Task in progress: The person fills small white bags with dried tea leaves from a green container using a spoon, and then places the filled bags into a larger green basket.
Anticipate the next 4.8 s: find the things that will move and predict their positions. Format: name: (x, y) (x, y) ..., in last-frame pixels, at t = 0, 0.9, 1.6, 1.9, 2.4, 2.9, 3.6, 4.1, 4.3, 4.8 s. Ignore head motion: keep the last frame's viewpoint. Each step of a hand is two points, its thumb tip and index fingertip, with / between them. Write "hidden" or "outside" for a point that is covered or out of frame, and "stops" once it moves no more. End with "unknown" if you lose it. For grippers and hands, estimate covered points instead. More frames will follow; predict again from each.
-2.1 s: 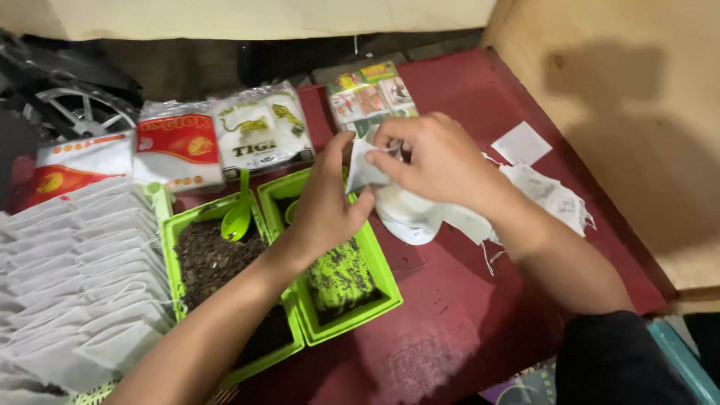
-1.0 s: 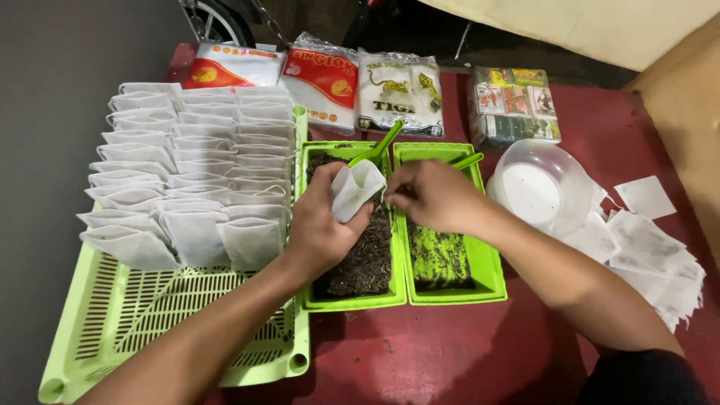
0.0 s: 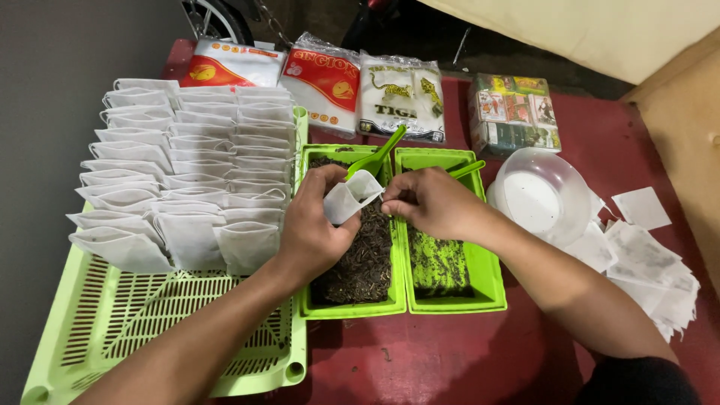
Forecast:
small white tea bag: (352, 197) (348, 204) (363, 195) (361, 187) (362, 190) (371, 205) (320, 178) (291, 195) (256, 201) (202, 251)
left hand: (353, 211)/(342, 173) (361, 212)/(348, 172) (378, 238)/(373, 194) (376, 225)/(372, 214) (362, 225)/(361, 216) (377, 229)/(372, 209) (376, 232)/(362, 211) (309, 239)/(292, 200) (275, 238)/(266, 215) (200, 278)/(200, 267)
right hand: (385, 204)/(387, 207) (364, 186)/(358, 186) (371, 194)/(368, 183) (386, 175)/(385, 161) (379, 197)/(370, 180) (386, 211)/(371, 193) (377, 192)/(355, 171) (300, 212)/(319, 213) (252, 239)/(247, 213) (214, 251)/(213, 229)

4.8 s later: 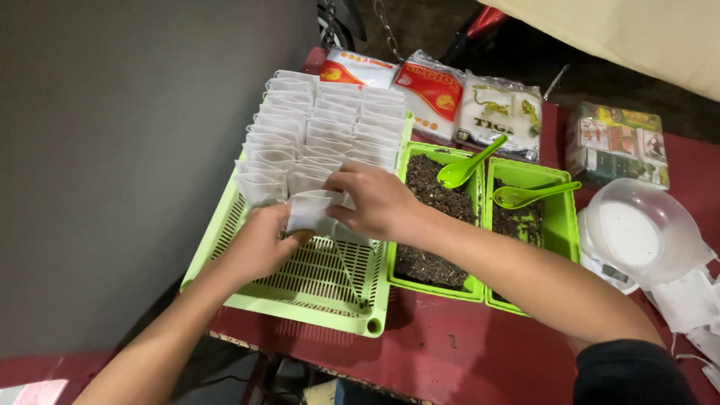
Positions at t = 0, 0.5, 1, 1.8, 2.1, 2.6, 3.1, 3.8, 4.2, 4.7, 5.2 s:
left hand: (313, 231)/(314, 223) (315, 240)/(315, 226) (311, 223)/(303, 198) (318, 252)/(323, 242) (316, 251)/(325, 233) (315, 254)/(322, 226) (420, 227)/(427, 180) (651, 274)/(681, 246) (703, 292)/outside (681, 290)/(685, 281) (678, 284)/(685, 269)
right hand: (330, 211)/(331, 194) (363, 209)/(366, 204) (340, 210)/(343, 201) (317, 223)/(327, 219) (325, 258)/(333, 245) (325, 259)/(332, 244) (428, 211)/(425, 197) (696, 244)/(700, 250) outside (688, 297)/(698, 298) (691, 295)/(698, 294)

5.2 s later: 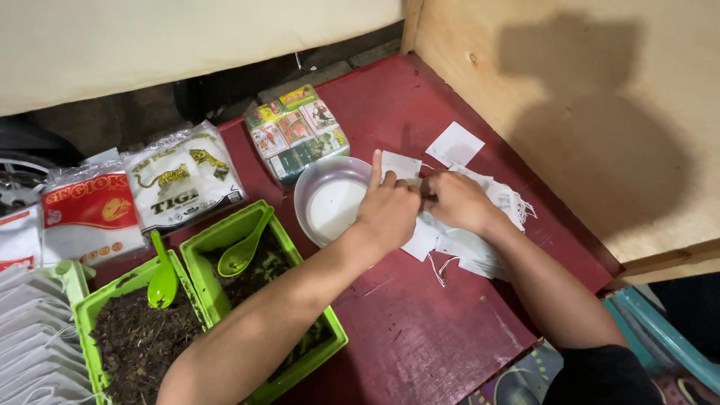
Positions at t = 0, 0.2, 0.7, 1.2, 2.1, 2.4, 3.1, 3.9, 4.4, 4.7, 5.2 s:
small white tea bag: hidden hidden (307, 222) (155, 324) (174, 338) (175, 335) (167, 343) (160, 357) (164, 356) (173, 348) (168, 343)
left hand: (409, 211)/(408, 192) (418, 219)/(421, 170) (315, 235)/(303, 196) (118, 337)/(88, 298) (140, 336)/(126, 313) (130, 340)/(149, 327) (157, 333)/(168, 330) (143, 341)/(163, 339) (147, 342)/(163, 342) (160, 343)/(169, 344) (159, 342)/(169, 344)
right hand: (425, 209)/(431, 201) (421, 198)/(424, 191) (320, 205)/(317, 177) (183, 295)/(174, 282) (190, 305)/(184, 295) (185, 313)/(173, 304) (163, 339)/(158, 328) (163, 339)/(152, 346) (166, 335)/(153, 338) (171, 328)/(166, 321) (171, 327)/(169, 319)

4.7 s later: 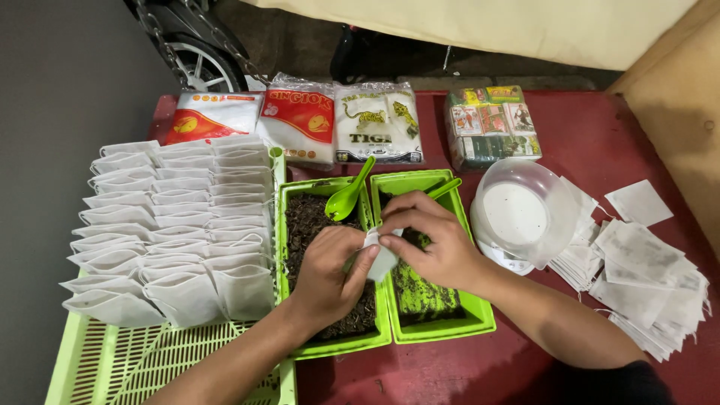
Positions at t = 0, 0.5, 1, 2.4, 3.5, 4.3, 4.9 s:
small white tea bag: (379, 254) (376, 248) (378, 241) (351, 247) (361, 252) (336, 230) (307, 222)
left hand: (376, 245)/(376, 250) (374, 244)/(373, 249) (377, 244)/(382, 247) (370, 236)/(355, 220) (374, 257)/(378, 226) (359, 244)/(354, 212) (323, 224)/(317, 211)
right hand: (383, 238)/(381, 230) (387, 237)/(384, 230) (385, 237)/(382, 227) (368, 276)/(340, 261) (386, 273)/(370, 271) (351, 245)/(338, 246) (367, 194)/(364, 166)

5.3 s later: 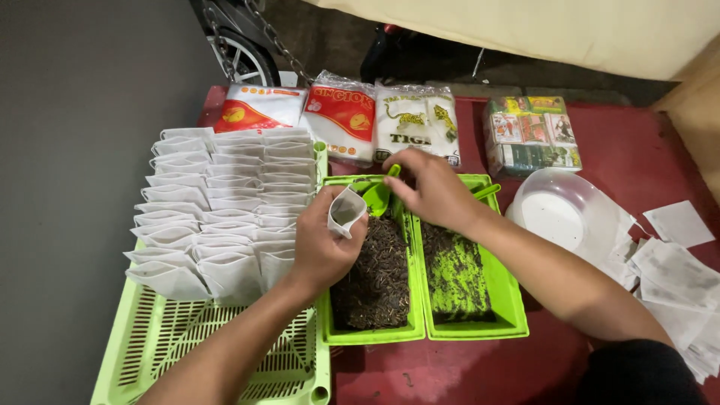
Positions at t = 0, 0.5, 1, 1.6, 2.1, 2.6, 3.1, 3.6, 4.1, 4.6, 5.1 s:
small white tea bag: (345, 213) (330, 206) (330, 209) (338, 212) (343, 215) stops
green plastic spoon: (380, 194) (363, 191) (359, 204) (372, 203) (383, 199) (383, 198) (383, 196) (392, 189) (392, 193) (397, 196) (401, 195)
left hand: (362, 214)/(360, 204) (344, 206)/(344, 196) (345, 206)/(343, 198) (354, 210)/(352, 202) (355, 214)/(356, 208) (359, 220)/(358, 210) (361, 221)/(360, 210) (355, 219)/(357, 206) (355, 219)/(350, 201) (355, 223)/(346, 196) (364, 230)/(345, 198)
right hand: (386, 184)/(381, 170) (373, 207)/(365, 199) (368, 222)/(357, 213) (381, 213)/(376, 205) (384, 188)/(379, 187) (386, 182)/(385, 192) (384, 178)/(385, 193) (400, 163)/(400, 178) (407, 161)/(404, 174) (416, 160)/(410, 174) (420, 156)/(412, 172)

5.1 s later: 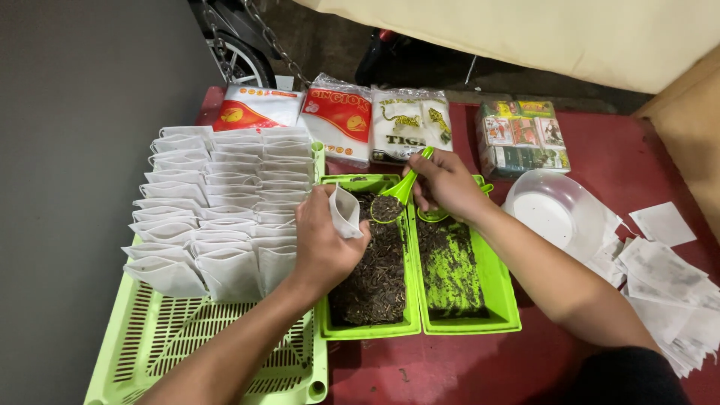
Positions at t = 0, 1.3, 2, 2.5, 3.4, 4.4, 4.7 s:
small white tea bag: (344, 213) (359, 224) (359, 220) (363, 220) (362, 220) (356, 214) (353, 214)
green plastic spoon: (397, 192) (393, 190) (389, 193) (385, 193) (383, 196) (409, 206) (390, 206)
left hand: (361, 227)/(342, 195) (374, 238)/(352, 205) (383, 226)/(354, 198) (391, 229)/(358, 198) (389, 227)/(365, 199) (368, 220)/(358, 196) (365, 217)/(357, 198)
right hand: (416, 155)/(408, 171) (418, 154)/(405, 169) (407, 167)/(396, 181) (404, 175)/(394, 182) (402, 182)/(390, 183) (419, 184)/(422, 201) (403, 189)/(391, 189)

